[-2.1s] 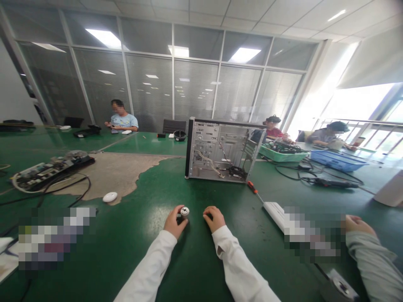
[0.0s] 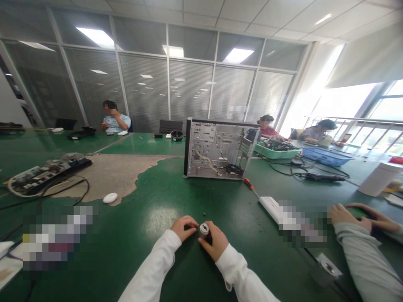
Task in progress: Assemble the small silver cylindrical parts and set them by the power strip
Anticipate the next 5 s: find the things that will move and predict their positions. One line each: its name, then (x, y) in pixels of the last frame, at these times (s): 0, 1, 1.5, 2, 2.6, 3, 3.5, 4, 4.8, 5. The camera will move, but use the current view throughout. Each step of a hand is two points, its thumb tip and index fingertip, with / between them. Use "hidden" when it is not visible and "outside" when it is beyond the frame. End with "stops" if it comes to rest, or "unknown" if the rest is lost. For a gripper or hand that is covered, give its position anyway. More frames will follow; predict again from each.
small silver cylinder: (205, 232) (343, 294) (331, 278) (324, 275) stops
small silver cylinder: (321, 273) (321, 273) (321, 273) (321, 273) (321, 273) (321, 273) (321, 273) (310, 259) (206, 217) (187, 213)
tiny dark insert: (204, 214) (204, 214) (204, 214) (201, 208) (258, 225) (327, 262) (326, 266) hidden hidden hidden
left hand: (195, 229)/(199, 227) (195, 226)/(199, 225) (195, 226)/(199, 225) (193, 225)/(197, 221) (193, 223)/(197, 220) (193, 224)/(197, 220) (193, 225)/(197, 221) (193, 225)/(197, 221) (187, 221)/(192, 214) (181, 220)/(188, 209)
right hand: (203, 240)/(203, 228) (329, 286)/(345, 288) (319, 271)/(343, 266) (207, 222)/(202, 210) (260, 230)/(259, 227) (332, 268)/(329, 265) (328, 271)/(331, 271) (310, 254)/(312, 244) (205, 222)/(204, 208) (188, 219)/(188, 203)

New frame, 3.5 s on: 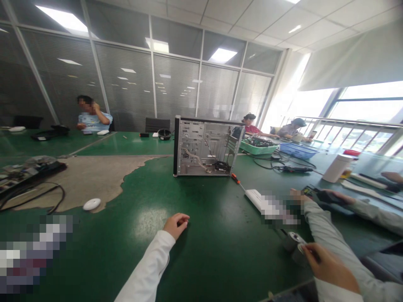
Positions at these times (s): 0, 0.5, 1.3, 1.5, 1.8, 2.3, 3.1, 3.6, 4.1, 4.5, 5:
small silver cylinder: (290, 242) (292, 240) (200, 215) (180, 213) (181, 212) (182, 212) (182, 214) (180, 213) (181, 215) (182, 216) (186, 214)
left hand: (186, 224)/(189, 219) (186, 224)/(189, 219) (180, 220)/(184, 213) (173, 220)/(180, 209) (175, 221)/(181, 207) (184, 218)/(183, 206) (181, 212)/(175, 206) (176, 208)/(176, 205) (177, 210)/(185, 210) (179, 211)/(186, 212) (180, 210)/(183, 213)
right hand: (304, 250)/(306, 250) (290, 237)/(291, 229) (197, 219)/(196, 206) (180, 219)/(180, 202) (188, 226)/(188, 204) (191, 222)/(188, 204) (187, 226)/(186, 208) (185, 223)/(187, 209) (187, 220)/(188, 206) (185, 223)/(186, 209) (186, 220)/(187, 210)

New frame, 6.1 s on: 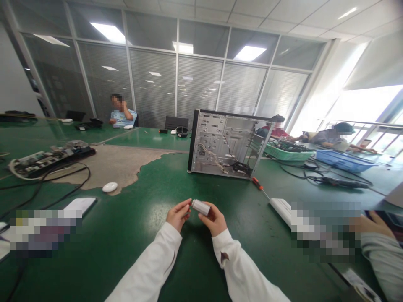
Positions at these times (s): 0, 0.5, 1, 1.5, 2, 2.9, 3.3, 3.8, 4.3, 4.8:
small silver cylinder: (201, 207) (200, 210) (198, 214) (199, 215) (200, 214) (193, 211) (188, 208) (188, 208) (188, 208) (196, 213)
tiny dark insert: hidden hidden hidden hidden hidden (207, 205) (205, 214) stops
left hand: (191, 206)/(190, 201) (191, 208)/(190, 204) (189, 206)/(189, 202) (198, 212)/(197, 206) (197, 222)/(198, 203) (196, 218)/(195, 207) (191, 213)/(190, 203) (191, 213)/(190, 203) (191, 213)/(190, 203) (197, 220)/(196, 207)
right hand: (199, 216)/(202, 204) (201, 218)/(202, 204) (196, 222)/(198, 212) (195, 224)/(199, 215) (199, 225)/(199, 203) (210, 208)/(207, 206) (212, 220)/(207, 210) (212, 220)/(207, 211) (212, 220)/(207, 211) (210, 224)/(202, 205)

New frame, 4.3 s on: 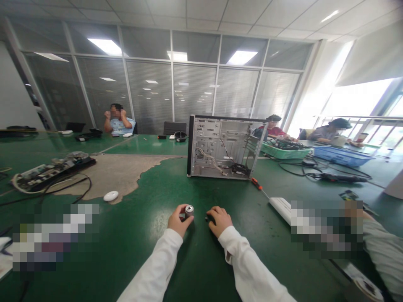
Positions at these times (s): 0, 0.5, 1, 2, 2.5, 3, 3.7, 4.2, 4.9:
small silver cylinder: (188, 212) (195, 216) (217, 243) outside (341, 275) (341, 281) stops
tiny dark insert: (206, 218) (206, 218) (206, 218) (206, 218) (206, 218) (206, 218) (226, 236) (349, 264) (346, 267)
left hand: (192, 218)/(190, 208) (198, 224)/(196, 211) (199, 228)/(201, 217) (198, 224)/(199, 217) stops
right hand: (212, 223)/(207, 215) (211, 227)/(202, 209) (218, 254)/(212, 231) outside/(368, 285) (331, 272)/(344, 257) (259, 262)/(252, 242) (233, 241)/(225, 236) (354, 277)/(347, 263) (349, 273)/(350, 266)

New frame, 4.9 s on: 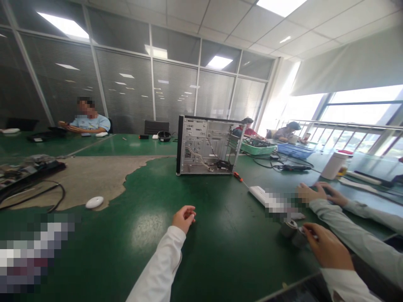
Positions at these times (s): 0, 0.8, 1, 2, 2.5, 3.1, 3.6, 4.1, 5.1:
small silver cylinder: (288, 228) (288, 228) (288, 228) (289, 224) (253, 213) (189, 211) (189, 209) (192, 210) (194, 206)
left hand: (193, 216)/(195, 209) (194, 216)/(195, 210) (194, 216)/(195, 210) (193, 216)/(195, 210) (194, 216)/(195, 210) (183, 212)/(187, 205) (183, 214)/(188, 206) (185, 214)/(189, 208) (192, 213)/(192, 204)
right hand: (305, 231)/(305, 227) (304, 233)/(306, 228) (303, 232)/(306, 230) (288, 229)/(286, 217) (255, 217)/(254, 204) (189, 217)/(186, 204) (190, 216)/(187, 208) (193, 211)/(195, 202) (200, 199)/(200, 204)

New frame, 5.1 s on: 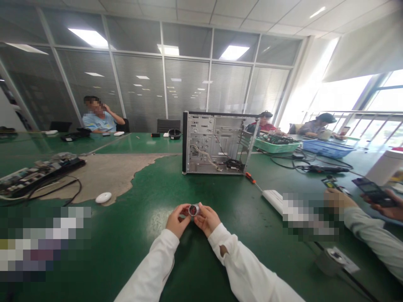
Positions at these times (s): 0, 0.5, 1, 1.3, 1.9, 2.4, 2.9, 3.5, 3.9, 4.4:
small silver cylinder: (194, 210) (192, 210) (189, 211) (187, 210) (186, 207) (190, 208) (191, 210) stops
left hand: (191, 217)/(192, 207) (193, 215)/(192, 206) (193, 213)/(189, 208) (189, 210)/(186, 207) (188, 209)/(183, 207) (191, 215)/(187, 207) (188, 218)/(191, 209) (196, 220)/(189, 203) (193, 213)/(189, 212) (195, 218)/(191, 210)
right hand: (200, 203)/(201, 208) (198, 203)/(195, 213) (196, 207)/(189, 220) (197, 207)/(191, 219) (198, 209)/(195, 207) (198, 209)/(198, 203) (197, 209)/(197, 206) (202, 205)/(203, 205) (200, 207)/(202, 204) (200, 208)/(200, 206)

